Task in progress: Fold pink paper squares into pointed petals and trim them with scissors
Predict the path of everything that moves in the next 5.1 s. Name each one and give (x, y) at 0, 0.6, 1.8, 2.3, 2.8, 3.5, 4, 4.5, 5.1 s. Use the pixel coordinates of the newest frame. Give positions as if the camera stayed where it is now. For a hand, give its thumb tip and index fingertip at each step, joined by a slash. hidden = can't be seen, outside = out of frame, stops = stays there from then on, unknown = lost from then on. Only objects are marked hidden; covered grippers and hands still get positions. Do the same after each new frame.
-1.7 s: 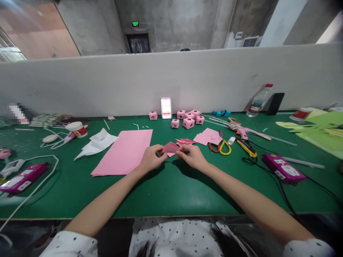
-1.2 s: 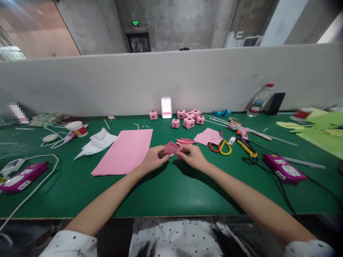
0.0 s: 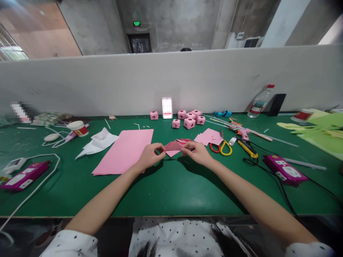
folded pink paper petal: (173, 146) (174, 146) (188, 135) (187, 141) stops
left hand: (164, 152)/(166, 154) (168, 151)/(168, 153) (164, 150)/(167, 150) (165, 151)/(168, 151) (166, 153)/(168, 153) (167, 153)/(170, 151) (170, 153)/(172, 145) (171, 156)/(173, 149) (172, 151)/(171, 147)
right hand: (181, 149)/(182, 152) (182, 150)/(184, 152) (196, 137)/(194, 136) (196, 144)/(191, 143) (195, 142)/(191, 136) (178, 154)/(178, 146) (178, 153)/(179, 154) (176, 156)/(177, 156) (175, 155)/(173, 153)

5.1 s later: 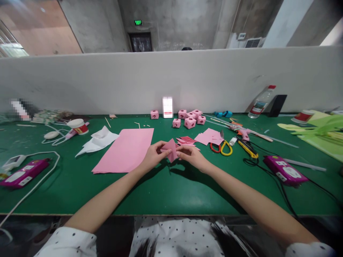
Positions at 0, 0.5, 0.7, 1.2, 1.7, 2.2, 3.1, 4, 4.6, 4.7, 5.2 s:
folded pink paper petal: (170, 149) (172, 153) (173, 153) (178, 146) (180, 148) (180, 149) (180, 149) (179, 151) stops
left hand: (172, 150)/(171, 147) (174, 155)/(174, 150) (174, 157)/(174, 150) (168, 145)/(170, 151) (173, 151)/(173, 153) (174, 150)/(173, 153) (173, 151)/(173, 155) (173, 152)/(170, 155) stops
right hand: (175, 154)/(174, 152) (174, 161)/(174, 158) (173, 163)/(172, 161) (178, 151)/(176, 148) (177, 151)/(176, 149) (177, 152)/(176, 149) (176, 153)/(176, 151) (175, 155)/(176, 152) (177, 152)/(181, 154) stops

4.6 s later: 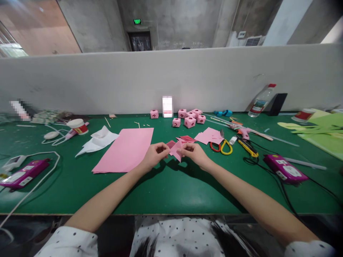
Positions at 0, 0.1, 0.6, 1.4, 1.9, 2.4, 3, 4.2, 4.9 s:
folded pink paper petal: (176, 151) (176, 151) (176, 151) (175, 153) (173, 150) (174, 155) (174, 156) stops
left hand: (171, 150)/(169, 153) (171, 150)/(169, 153) (171, 151)/(169, 153) (175, 155)/(172, 157) (174, 152)/(168, 156) (176, 156)/(172, 157) (175, 154)/(172, 156) (176, 155)/(174, 156) (177, 156)/(175, 158)
right hand: (177, 151)/(181, 153) (177, 151)/(181, 154) (177, 152)/(182, 155) (176, 154)/(181, 156) (177, 152)/(178, 153) (175, 156)/(175, 159) (175, 156)/(174, 159) (174, 155)/(172, 153) (175, 152)/(175, 152)

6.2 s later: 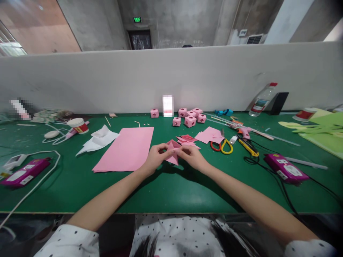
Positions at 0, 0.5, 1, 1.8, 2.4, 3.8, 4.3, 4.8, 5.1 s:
right hand: (176, 149)/(177, 157) (172, 154)/(178, 161) (173, 157)/(176, 163) (172, 158)/(176, 163) (175, 155)/(176, 161) (178, 153)/(177, 153) (187, 143)/(187, 144) (177, 154)/(177, 154) (183, 148)/(182, 149)

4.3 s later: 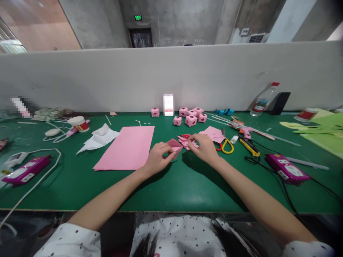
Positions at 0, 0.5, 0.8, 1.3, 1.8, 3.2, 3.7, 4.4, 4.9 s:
left hand: (175, 152)/(174, 156) (176, 154)/(175, 158) (175, 154)/(173, 159) (175, 152)/(174, 155) (167, 147)/(167, 151) (175, 153)/(174, 154) (172, 151)/(172, 152) (173, 153)/(173, 154) (161, 143)/(161, 145)
right hand: (188, 142)/(188, 144) (178, 153)/(177, 153) (184, 147)/(183, 148) (179, 153)/(177, 152) (181, 152)/(179, 152) (181, 151)/(181, 151) (187, 143)/(187, 145) (178, 155)/(176, 154) (183, 151)/(181, 151)

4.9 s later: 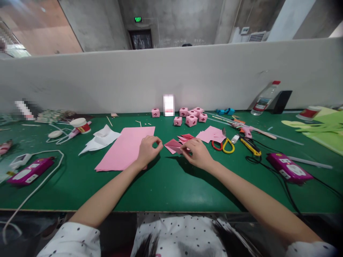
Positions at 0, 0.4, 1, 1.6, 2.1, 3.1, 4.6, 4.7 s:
folded pink paper petal: (175, 148) (175, 146) (186, 134) (189, 139) stops
left hand: (161, 143)/(162, 146) (169, 147)/(169, 147) (166, 144)/(165, 147) (168, 145)/(166, 148) (167, 145)/(169, 144) (169, 148)/(173, 146) stops
right hand: (183, 151)/(181, 151) (183, 150)/(182, 149) (194, 134)/(195, 134) (197, 140)/(196, 137) (198, 141)/(197, 138) (200, 138)/(199, 136) (181, 147)/(178, 144) (181, 147)/(178, 143)

